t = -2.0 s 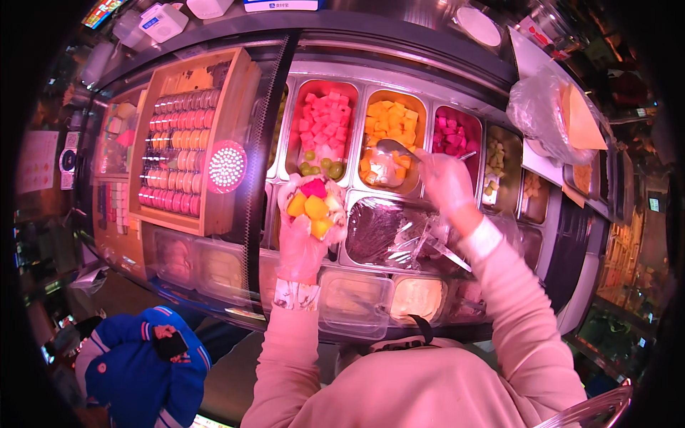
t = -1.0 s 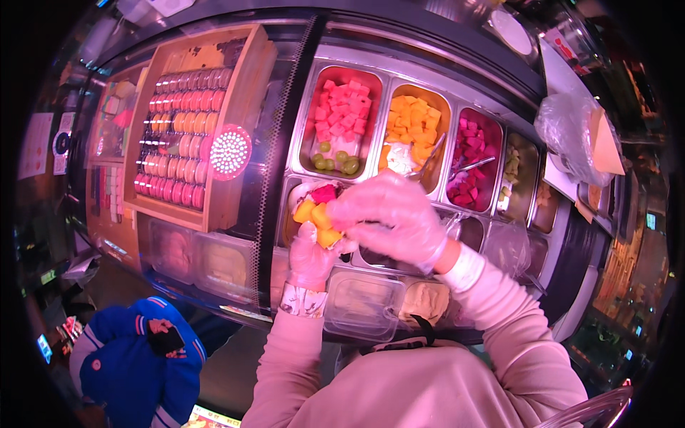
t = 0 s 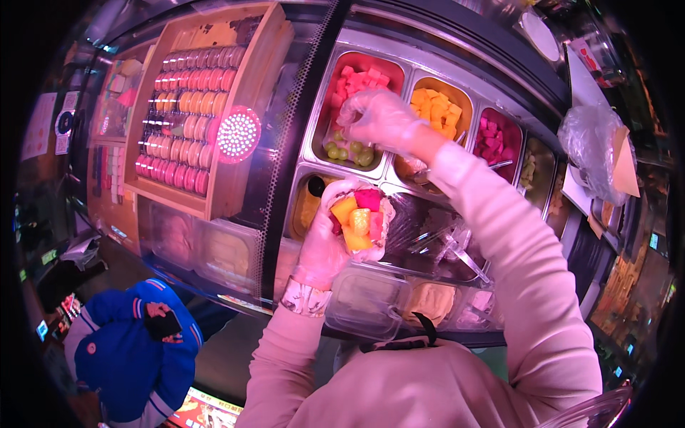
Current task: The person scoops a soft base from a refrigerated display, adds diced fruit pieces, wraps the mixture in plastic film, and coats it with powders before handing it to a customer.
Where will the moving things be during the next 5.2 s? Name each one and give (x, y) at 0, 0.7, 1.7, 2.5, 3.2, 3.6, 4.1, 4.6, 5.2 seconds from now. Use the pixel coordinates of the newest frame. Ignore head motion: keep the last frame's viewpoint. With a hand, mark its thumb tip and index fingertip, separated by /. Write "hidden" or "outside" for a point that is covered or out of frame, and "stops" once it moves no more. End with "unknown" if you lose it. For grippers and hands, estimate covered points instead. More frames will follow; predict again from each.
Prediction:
white fruit-filled mochi wrap: (356, 219) (358, 237) (355, 231) (391, 274) (436, 333) (462, 348) (473, 359) (497, 356) (502, 371)
pink watermelon cube: (376, 226) (376, 236) (377, 236) (412, 278) (451, 334) (478, 343) (491, 351) hidden hidden
pink watermelon cube: hidden hidden (332, 230) (362, 271) (414, 333) (446, 347) (462, 356) hidden hidden
green grape: hidden hidden (375, 185) (376, 276) (423, 337) (450, 353) (464, 362) (479, 366) (499, 372)
left hand: (315, 214)/(354, 186) (302, 202)/(351, 193) (306, 205)/(353, 191) (340, 252)/(386, 230) (409, 326)/(437, 296) (449, 345)/(476, 321) (461, 338)/(481, 325) (466, 346)/(498, 326) (478, 387)/(505, 347)
right hand: (348, 137)/(347, 129) (332, 208)/(339, 198) (384, 193)/(370, 179) (427, 215)/(409, 231) (473, 298)/(462, 297) (512, 298)/(505, 292) (534, 328)/(528, 310) (467, 388)/(480, 388) (459, 396)/(469, 398)

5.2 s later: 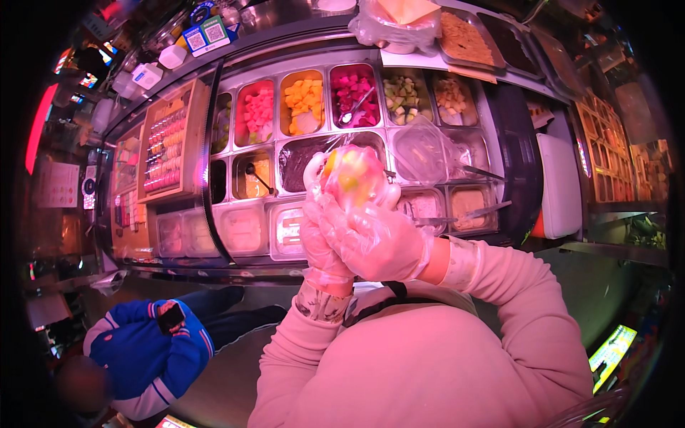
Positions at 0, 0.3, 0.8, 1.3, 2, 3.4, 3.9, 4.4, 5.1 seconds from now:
white fruit-filled mochi wrap: (353, 180) (349, 178) (335, 199) (349, 244) (339, 214) (315, 191) (356, 227) (349, 220) (324, 205)
green grape: (348, 181) (347, 178) (334, 207) (342, 252) (332, 225) (306, 196) (358, 222) (350, 212) hidden
left hand: (307, 184)/(334, 155) (319, 214)/(319, 150) (339, 238)/(327, 176) (345, 266)/(345, 206) (331, 235)/(333, 184) (307, 207)/(301, 163) (325, 226)/(350, 204) (329, 203)/(345, 197) (274, 216)/(319, 189)
right hand: (349, 243)/(327, 215) (352, 258)/(337, 227) (388, 237)/(371, 217) (325, 214)/(323, 212) (318, 156)/(311, 155) (369, 176)/(349, 168) (336, 204)/(333, 204) (323, 193)/(310, 187) (378, 231)/(351, 223)

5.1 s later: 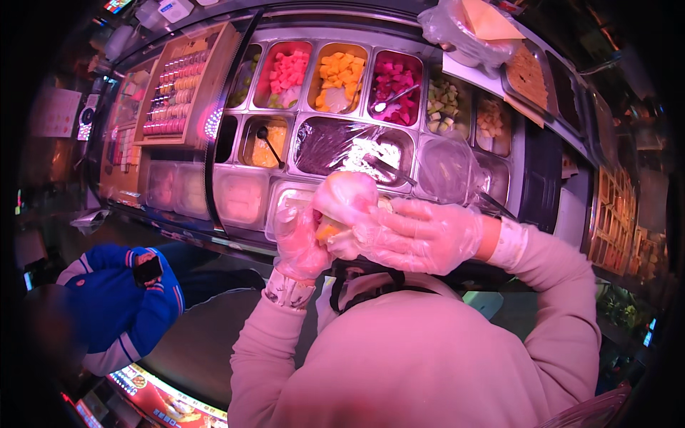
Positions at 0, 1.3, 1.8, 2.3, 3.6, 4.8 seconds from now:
white fruit-filled mochi wrap: (345, 209) (309, 227) (324, 244) (339, 255) (378, 211) (372, 228)
left hand: (285, 207)/(338, 184) (283, 259)/(301, 199) (310, 262)/(317, 211) (284, 234)/(332, 212) (425, 157)/(398, 125) (366, 228)/(374, 196)
right hand: (395, 254)/(372, 241) (378, 225)/(363, 233) (307, 210)/(315, 208) (313, 232)/(287, 226) (416, 179)/(377, 172) (382, 196)/(381, 195)

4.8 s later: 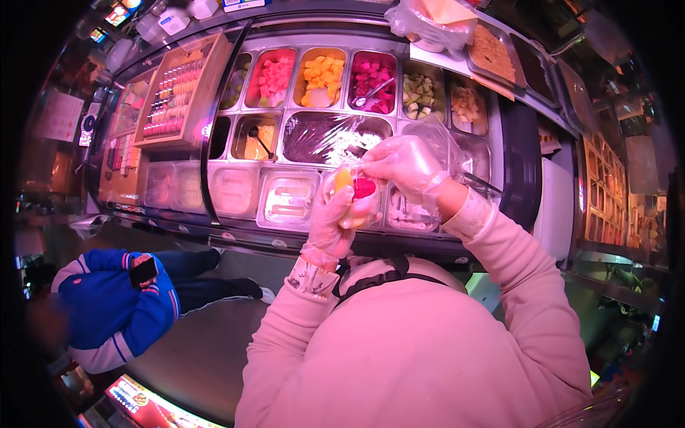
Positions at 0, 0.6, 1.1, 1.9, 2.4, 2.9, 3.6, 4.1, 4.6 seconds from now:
white fruit-filled mochi wrap: (354, 196) (362, 171) (355, 158) (359, 220) (354, 195) (339, 188) (344, 195) (366, 169) (386, 203)
left hand: (346, 190)/(354, 167) (330, 156)/(356, 146) (333, 153)/(353, 134) (352, 188)/(373, 202) (291, 164)/(356, 166) (301, 163)/(344, 151) (319, 168)/(346, 161) (268, 140)/(301, 123) (350, 168)/(383, 163)
right hand: (361, 165)/(361, 166) (397, 122)/(387, 119) (375, 222)/(356, 200) (348, 191)/(345, 185) (369, 136)/(359, 143) (395, 157)/(382, 152) (398, 167)/(383, 163) (407, 152)/(394, 147) (408, 178)/(401, 182)

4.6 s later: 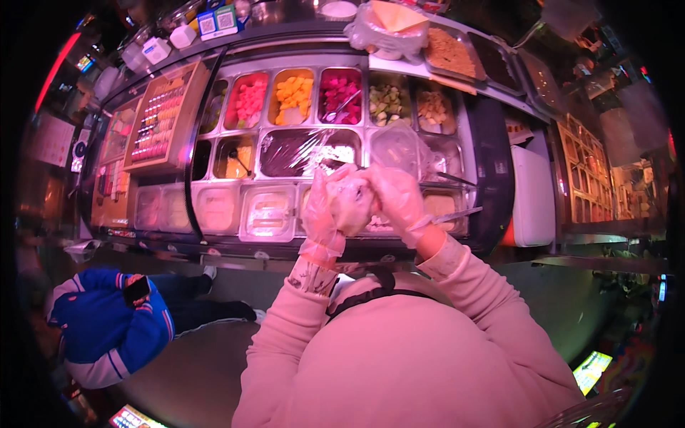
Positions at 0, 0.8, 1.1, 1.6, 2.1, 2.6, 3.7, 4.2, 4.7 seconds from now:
white fruit-filled mochi wrap: (351, 203) (409, 214) (403, 171) (401, 169) (407, 150) (406, 187) (423, 169) (431, 150) (434, 144)
left hand: (315, 174)/(346, 167) (377, 204)/(390, 191) (376, 181)/(368, 169) (436, 188)/(412, 130) (391, 148)/(360, 103) (367, 178)/(392, 157) (430, 154)/(407, 142) (421, 131)/(419, 126) (397, 121)/(425, 117)
right hand: (368, 176)/(362, 181) (412, 239)/(409, 212) (422, 148)/(391, 148) (387, 167)/(377, 155) (428, 122)/(395, 121) (446, 161)/(440, 148) (434, 144)/(431, 136) (445, 118)/(431, 107) (451, 134)/(442, 125)

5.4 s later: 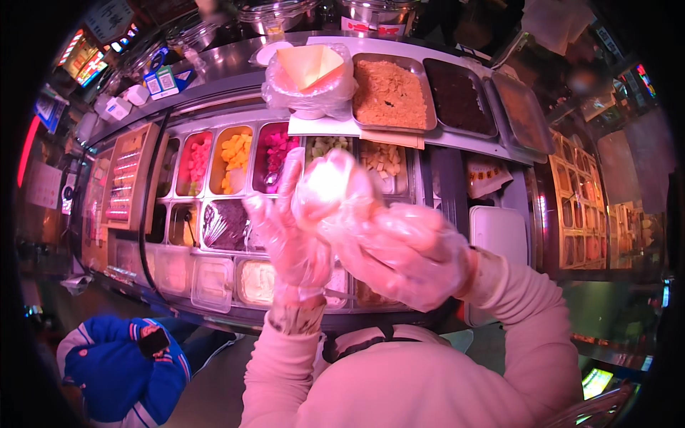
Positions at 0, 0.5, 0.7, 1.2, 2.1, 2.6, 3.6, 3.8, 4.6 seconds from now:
white fruit-filled mochi wrap: (333, 193) (359, 198) (356, 182) (351, 207) (397, 89) (384, 99) (385, 99) (386, 100) (378, 94)
left hand: (243, 199)/(302, 155) (325, 172)/(356, 157) (329, 148)/(360, 137) (329, 168)/(365, 162) (430, 72)/(407, 58) (384, 54)/(363, 70) (378, 64)/(373, 89) (365, 74)/(376, 97) (371, 67)/(368, 84)
right hand: (373, 261)/(354, 249) (378, 174)/(380, 131) (404, 134)/(403, 126) (403, 147)/(403, 144) (413, 132)/(418, 137) (388, 68)/(389, 75) (400, 77)/(396, 92) (394, 83)/(390, 91) (381, 68)/(385, 78)

